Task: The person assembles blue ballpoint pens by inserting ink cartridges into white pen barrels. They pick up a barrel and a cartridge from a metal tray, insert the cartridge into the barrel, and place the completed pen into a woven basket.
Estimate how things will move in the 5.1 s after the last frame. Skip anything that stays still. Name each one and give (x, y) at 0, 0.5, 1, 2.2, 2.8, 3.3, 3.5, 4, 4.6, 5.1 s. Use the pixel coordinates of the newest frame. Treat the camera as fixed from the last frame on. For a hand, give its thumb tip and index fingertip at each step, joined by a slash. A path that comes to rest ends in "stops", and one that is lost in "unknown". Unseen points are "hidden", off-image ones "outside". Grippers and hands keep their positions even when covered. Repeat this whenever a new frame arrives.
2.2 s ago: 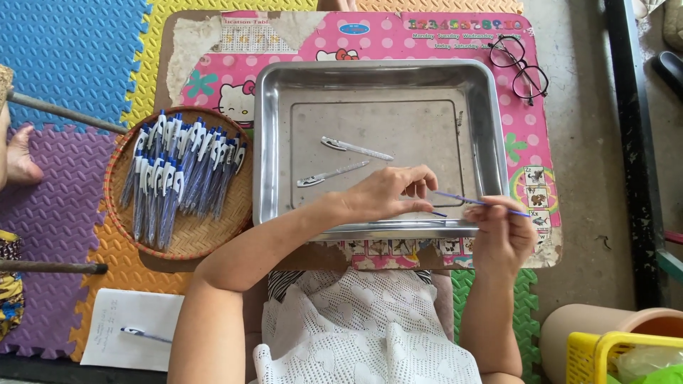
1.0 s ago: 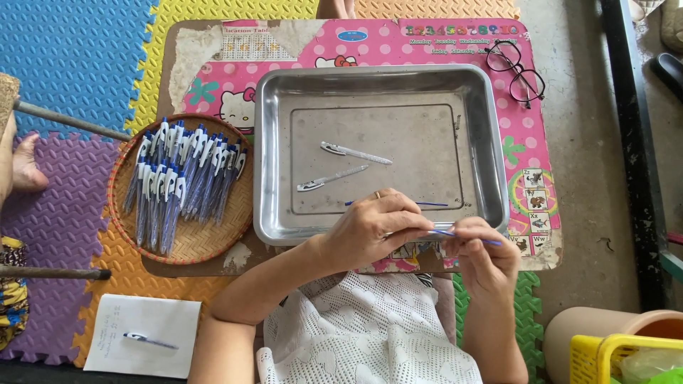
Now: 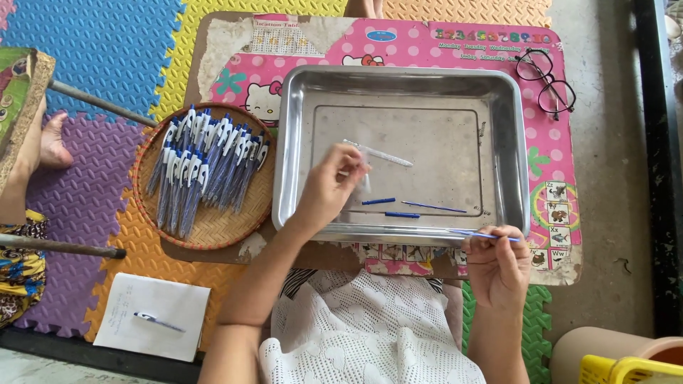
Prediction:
blue ink cartridge: (478, 235) (451, 237) (456, 236) (473, 231) hidden hidden hidden hidden hidden hidden
clear pen barrel with white clip: (364, 173) (370, 190) (358, 212) (419, 229) (348, 194) (353, 197) (356, 201) (375, 212) (403, 253) (406, 247)
blue pen plunger: (402, 214) (402, 214) (402, 214) (402, 214) (396, 215) (409, 197) (436, 205) (457, 222) (450, 221) (432, 211)
left hand: (364, 172)/(359, 162) (364, 193)/(361, 173) (361, 217)/(347, 201) (364, 230)/(358, 203) (347, 202)/(353, 192) (349, 204)/(357, 192) (353, 208)/(361, 195) (362, 222)/(381, 213) (389, 264)/(408, 255) (396, 265)/(418, 255)
right hand: (505, 242)/(497, 232) (467, 247)/(467, 241) (473, 248)/(471, 242) (498, 236)/(485, 222) (408, 218)/(401, 209) (411, 212)/(402, 196) (429, 223)/(439, 181) (475, 221)/(477, 200) (457, 225)/(463, 205) (437, 224)/(424, 199)

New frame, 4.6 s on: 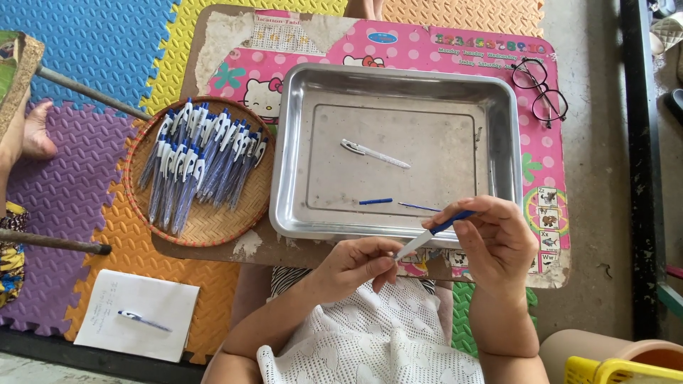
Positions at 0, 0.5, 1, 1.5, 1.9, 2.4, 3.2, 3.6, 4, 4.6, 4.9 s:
clear pen barrel with white clip: (403, 252) (409, 245) (409, 241) (401, 238) (402, 247) (409, 240) (152, 180) (159, 170) (154, 174) hidden hidden
blue pen plunger: (451, 221) (433, 211) (434, 210) (438, 225) (439, 224) (440, 223) hidden hidden hidden hidden hidden
left hand: (388, 263)/(407, 254) (397, 263)/(417, 254) (401, 260)/(416, 242) (393, 246)/(405, 227) (397, 256)/(405, 246) (400, 253)/(412, 245) (151, 188)/(144, 174) (163, 164)/(150, 150) (160, 172)/(149, 158) (338, 201)/(352, 181) (346, 203)/(356, 185)
right hand: (458, 224)/(465, 205) (439, 223)/(427, 198) (402, 257)/(429, 183) (460, 221)/(402, 217) (439, 220)/(408, 239) (400, 248)/(399, 217) (418, 229)/(415, 208) (412, 230)/(407, 212) (487, 214)/(486, 207) (481, 140)/(480, 138) (459, 167)/(465, 162)

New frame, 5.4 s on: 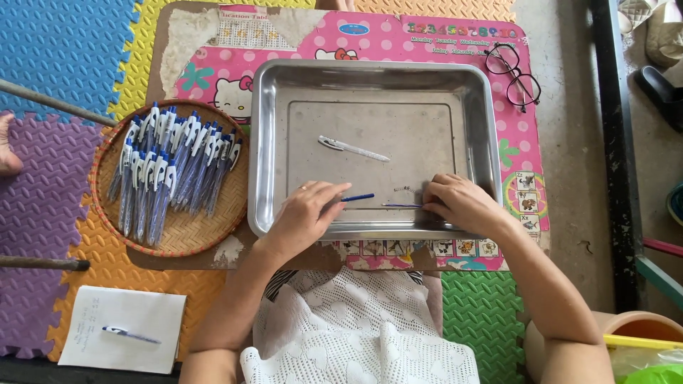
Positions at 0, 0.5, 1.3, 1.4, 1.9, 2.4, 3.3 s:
blue ink cartridge: (412, 206) (503, 203) (441, 235) (436, 234) (412, 234) (440, 228) (438, 225)
small metal spring: (402, 189) (407, 193) (381, 229) (382, 229) hidden hidden hidden
left hand: (343, 204)/(351, 189) (397, 196)/(392, 187) (372, 233)/(378, 224) (374, 235)/(380, 226) (391, 246)/(393, 238) (331, 145)/(331, 153) (347, 177)/(359, 172)
right hand: (428, 209)/(430, 204) (518, 227)/(501, 220) (470, 243)/(475, 235) (467, 243)/(470, 235) (437, 233)/(430, 226) (462, 225)/(457, 215) (461, 222)/(454, 214)

